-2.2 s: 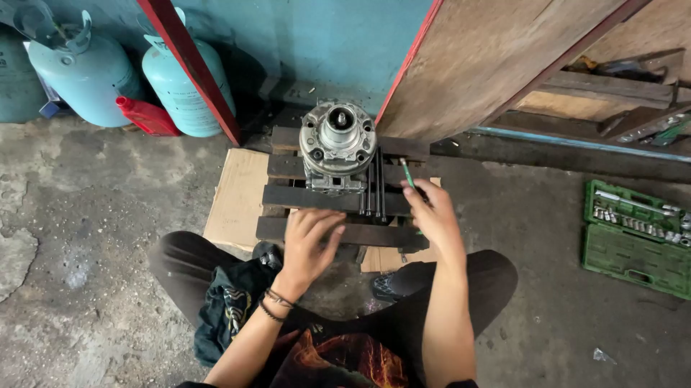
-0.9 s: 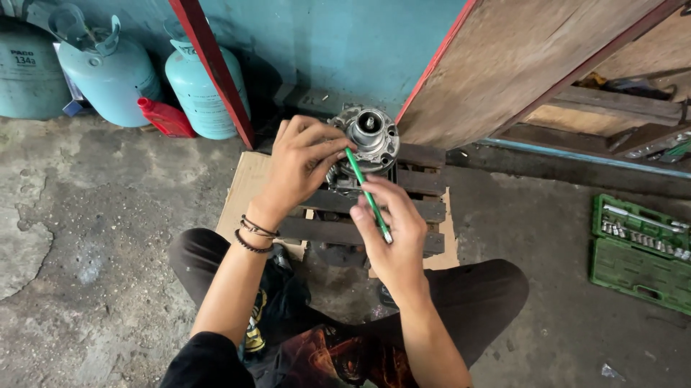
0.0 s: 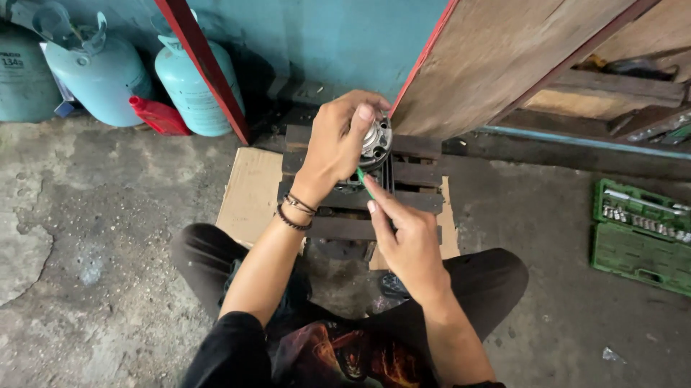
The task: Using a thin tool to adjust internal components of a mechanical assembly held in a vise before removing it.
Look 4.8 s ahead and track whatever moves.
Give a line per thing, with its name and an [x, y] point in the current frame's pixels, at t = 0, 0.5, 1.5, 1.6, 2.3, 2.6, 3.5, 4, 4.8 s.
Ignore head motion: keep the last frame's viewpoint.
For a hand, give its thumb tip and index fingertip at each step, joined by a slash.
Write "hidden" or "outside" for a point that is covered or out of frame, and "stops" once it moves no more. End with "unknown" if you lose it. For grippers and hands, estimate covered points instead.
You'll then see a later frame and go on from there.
green L-shaped hex key: [367, 185] [366, 180] hidden hidden hidden [401, 124] [439, 169] [406, 165] [384, 169]
left hand: [366, 109]/[389, 111] [378, 118]/[387, 122] [382, 139]/[380, 128] [381, 140]/[379, 130] [392, 127]/[397, 127] [381, 114]/[402, 101] [368, 132]/[363, 96] [378, 128]/[350, 99] [400, 132]/[393, 125]
right hand: [378, 207]/[365, 180] [383, 207]/[367, 183] [367, 181]/[383, 179] [369, 179]/[383, 178] [388, 144]/[408, 147] [409, 129]/[429, 125] [422, 179]/[427, 195] [415, 179]/[402, 190] [385, 189]/[391, 193]

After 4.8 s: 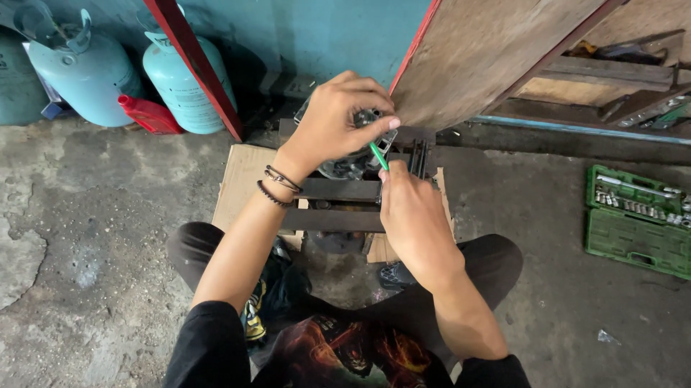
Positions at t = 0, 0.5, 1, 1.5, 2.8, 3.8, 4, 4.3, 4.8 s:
green L-shaped hex key: [382, 161] [395, 146] [385, 104] [391, 159] [375, 172] [380, 116] [381, 106] [393, 140] [387, 170]
left hand: [397, 122]/[389, 115] [396, 124]/[400, 109] [362, 100]/[385, 65] [384, 128]/[387, 96] [383, 132]/[389, 112] [374, 113]/[388, 99] [365, 107]/[386, 82] [368, 112]/[388, 99] [381, 134]/[389, 112]
right hand: [384, 181]/[389, 184] [407, 156]/[410, 163] [391, 101]/[395, 95] [409, 175]/[399, 177] [381, 189]/[379, 193] [384, 104]/[385, 86] [393, 109]/[396, 99] [416, 149]/[409, 148] [401, 191]/[397, 180]

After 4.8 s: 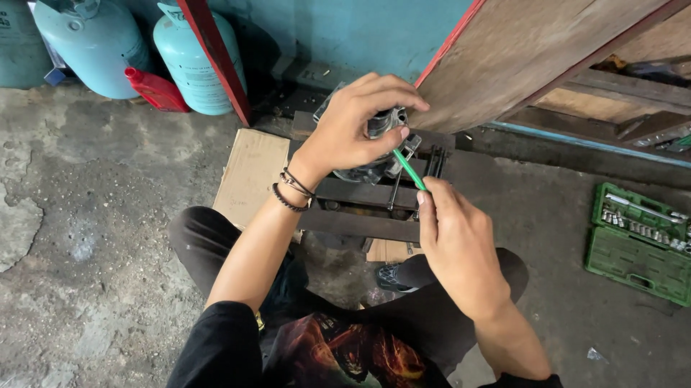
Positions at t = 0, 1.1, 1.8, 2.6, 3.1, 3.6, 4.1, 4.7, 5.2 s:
green L-shaped hex key: [411, 172] [402, 105] [421, 163] [422, 117] [410, 122] [425, 150] [412, 174] [408, 177] [397, 178]
left hand: [410, 134]/[421, 112] [395, 122]/[422, 99] [412, 133]/[425, 113] [409, 125]/[427, 104] [406, 113]/[421, 77] [409, 123]/[424, 91] [406, 133]/[428, 95] [399, 136]/[426, 99] [397, 135]/[426, 103]
right hand: [425, 196]/[420, 184] [409, 96]/[410, 79] [437, 180]/[433, 174] [432, 118]/[433, 108] [426, 106]/[432, 98] [445, 161]/[446, 149] [421, 194]/[426, 188] [416, 200]/[421, 191] [399, 207]/[406, 192]

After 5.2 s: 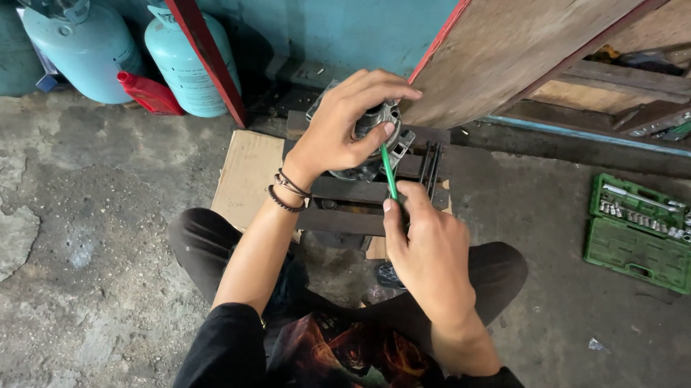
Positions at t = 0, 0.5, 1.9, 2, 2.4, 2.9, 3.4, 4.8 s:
green L-shaped hex key: [390, 176] [399, 173] [411, 161] [411, 162] [410, 161] [394, 177] [416, 137] [411, 158]
right hand: [393, 205]/[400, 189] [403, 204]/[390, 179] [427, 179]/[426, 174] [422, 179]/[423, 173] [422, 178]/[422, 173] [403, 208]/[405, 185] [450, 143]/[429, 132] [435, 182]/[428, 167]

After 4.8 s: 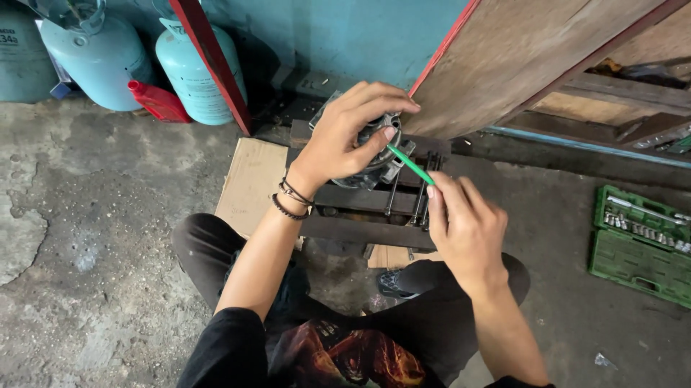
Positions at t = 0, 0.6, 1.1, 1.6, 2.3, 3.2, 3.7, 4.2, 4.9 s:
green L-shaped hex key: [411, 165] [400, 178] [404, 123] [404, 121] [412, 169] [417, 129] [409, 119] [419, 165] [405, 180]
left hand: [393, 130]/[414, 112] [389, 136]/[415, 115] [391, 128]/[414, 107] [390, 127]/[413, 96] [399, 134]/[416, 111] [397, 132]/[417, 111] [398, 134]/[417, 101] [398, 136]/[416, 110] [393, 145]/[413, 115]
right hand: [435, 188]/[429, 174] [414, 210]/[409, 192] [418, 107]/[413, 101] [419, 102]/[415, 93] [433, 192]/[433, 180] [437, 124]/[429, 113] [422, 98]/[422, 95] [441, 183]/[440, 171] [424, 208]/[416, 189]

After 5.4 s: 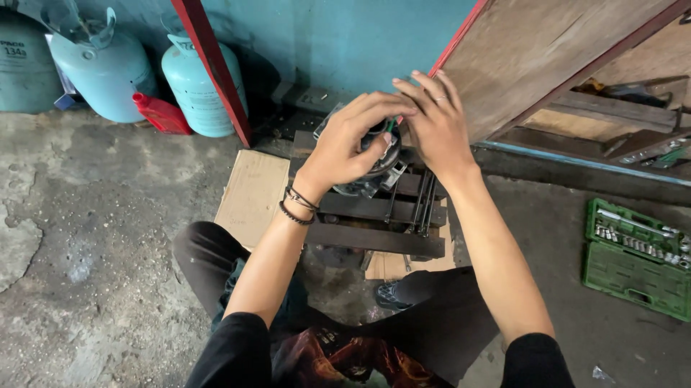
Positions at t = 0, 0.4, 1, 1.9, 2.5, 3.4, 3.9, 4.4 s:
green L-shaped hex key: [390, 126] [414, 133] [415, 177] [419, 152] [403, 128] [403, 187] [402, 182] [392, 125]
left hand: [384, 143]/[411, 112] [396, 139]/[412, 108] [404, 143]/[417, 119] [403, 141]/[416, 120] [390, 135]/[410, 109] [395, 147]/[411, 122] [391, 146]/[412, 123] [393, 138]/[412, 119]
right hand: [400, 114]/[394, 99] [430, 122]/[430, 115] [433, 196]/[433, 185] [444, 155]/[434, 145] [412, 115]/[412, 106] [415, 214]/[417, 200] [418, 211]/[413, 200] [402, 109]/[403, 98]

